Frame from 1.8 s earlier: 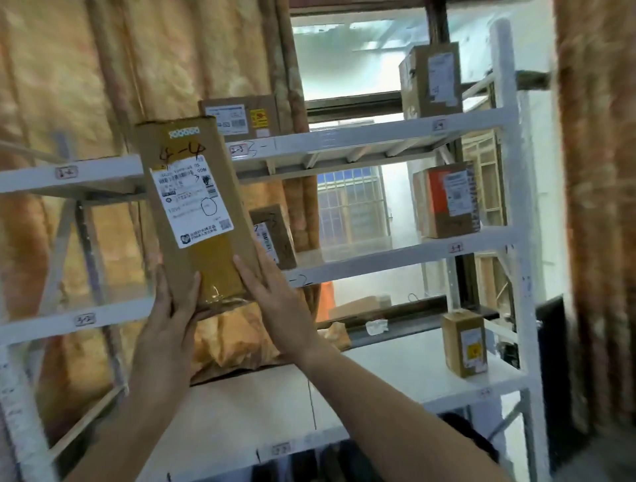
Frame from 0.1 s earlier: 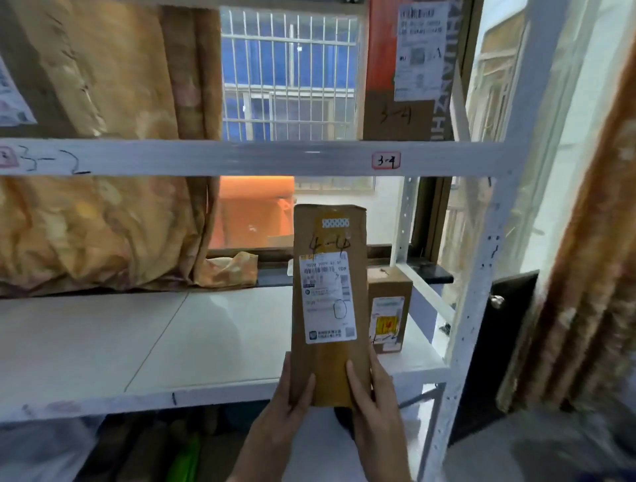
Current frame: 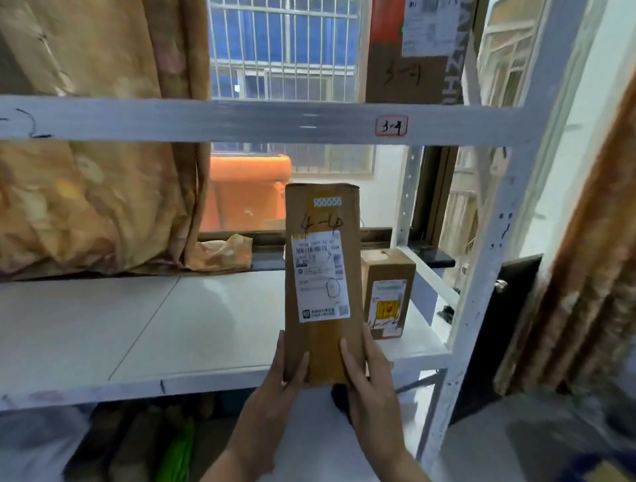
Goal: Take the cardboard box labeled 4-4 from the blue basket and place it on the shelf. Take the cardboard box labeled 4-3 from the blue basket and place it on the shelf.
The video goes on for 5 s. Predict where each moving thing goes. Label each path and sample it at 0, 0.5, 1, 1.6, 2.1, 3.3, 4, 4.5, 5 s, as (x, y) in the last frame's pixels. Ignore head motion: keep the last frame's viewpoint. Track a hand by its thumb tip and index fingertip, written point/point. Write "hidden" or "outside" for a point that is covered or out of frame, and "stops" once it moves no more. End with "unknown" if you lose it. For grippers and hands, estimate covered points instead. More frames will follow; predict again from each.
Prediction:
tall cardboard box marked 4-4: (323, 283) (313, 271) (314, 266) (320, 273) (321, 270) (345, 288) hidden hidden hidden
left hand: (310, 402)/(306, 341) (302, 360)/(303, 326) (299, 355)/(303, 323) (295, 360)/(305, 343) (306, 364)/(311, 327) outside unknown
right hand: (338, 381)/(341, 336) (328, 347)/(332, 314) (317, 344)/(328, 312) (316, 361)/(329, 325) (315, 353)/(338, 316) (122, 459)/(86, 390) unknown

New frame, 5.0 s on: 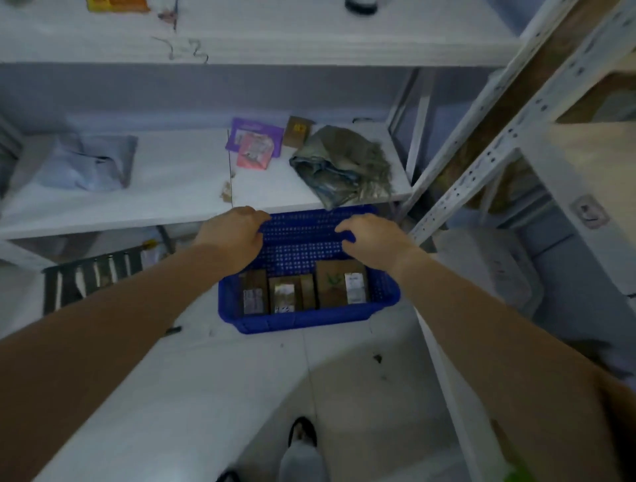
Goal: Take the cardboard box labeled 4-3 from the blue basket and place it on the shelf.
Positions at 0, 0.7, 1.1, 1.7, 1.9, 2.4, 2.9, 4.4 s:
small taped box marked 4-3: (285, 296) (285, 296) (285, 300) (279, 262) (283, 245) (314, 111) hidden hidden
left hand: (258, 227)/(268, 211) (258, 296)/(258, 286) (274, 310)/(271, 304) (270, 281)/(265, 261) (273, 266)/(269, 247) (287, 164)/(299, 113) unknown
right hand: (342, 237)/(336, 223) (301, 296)/(303, 298) unknown

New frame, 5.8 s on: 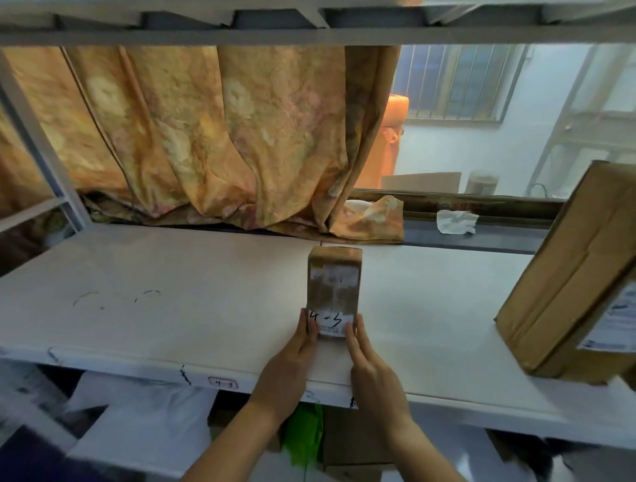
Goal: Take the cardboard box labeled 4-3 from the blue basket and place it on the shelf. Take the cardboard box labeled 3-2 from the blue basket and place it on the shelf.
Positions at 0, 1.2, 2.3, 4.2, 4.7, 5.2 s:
left hand: (307, 365)/(312, 315) (281, 382)/(306, 336) unknown
right hand: (357, 383)/(347, 327) (353, 442)/(352, 401) outside outside outside outside

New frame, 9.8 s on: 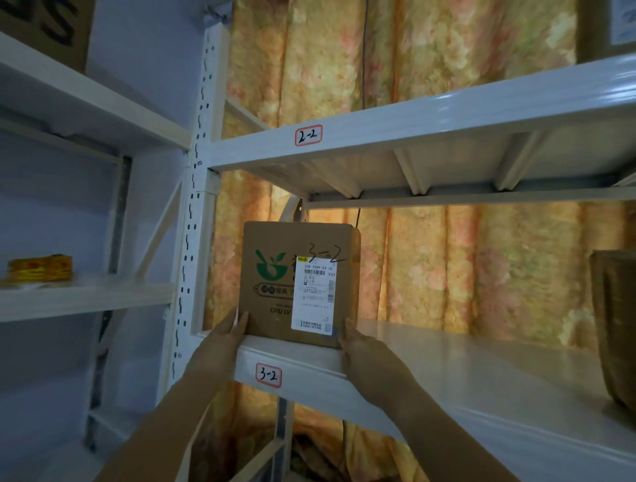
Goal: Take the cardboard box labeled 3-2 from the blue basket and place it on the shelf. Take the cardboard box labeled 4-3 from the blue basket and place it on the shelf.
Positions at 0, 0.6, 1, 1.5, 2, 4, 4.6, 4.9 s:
left hand: (257, 338)/(256, 304) (136, 441)/(190, 370) unknown
right hand: (349, 346)/(343, 318) outside/(325, 438) outside unknown

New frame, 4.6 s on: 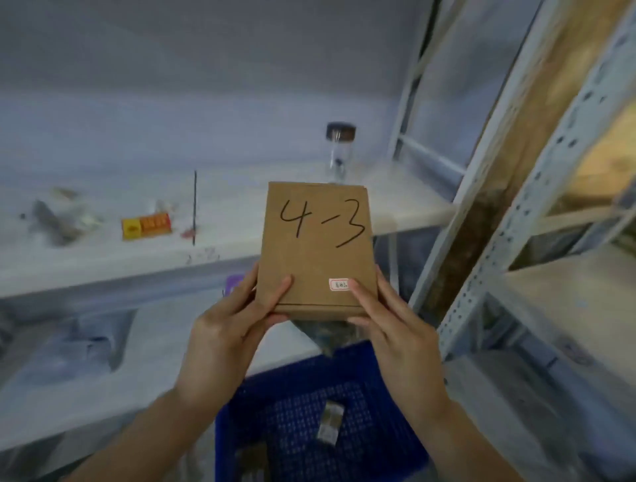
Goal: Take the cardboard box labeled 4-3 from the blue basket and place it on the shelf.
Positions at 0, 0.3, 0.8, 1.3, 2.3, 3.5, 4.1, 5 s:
flat plain cardboard box marked 4-3: (317, 248) hidden hidden hidden hidden hidden outside hidden

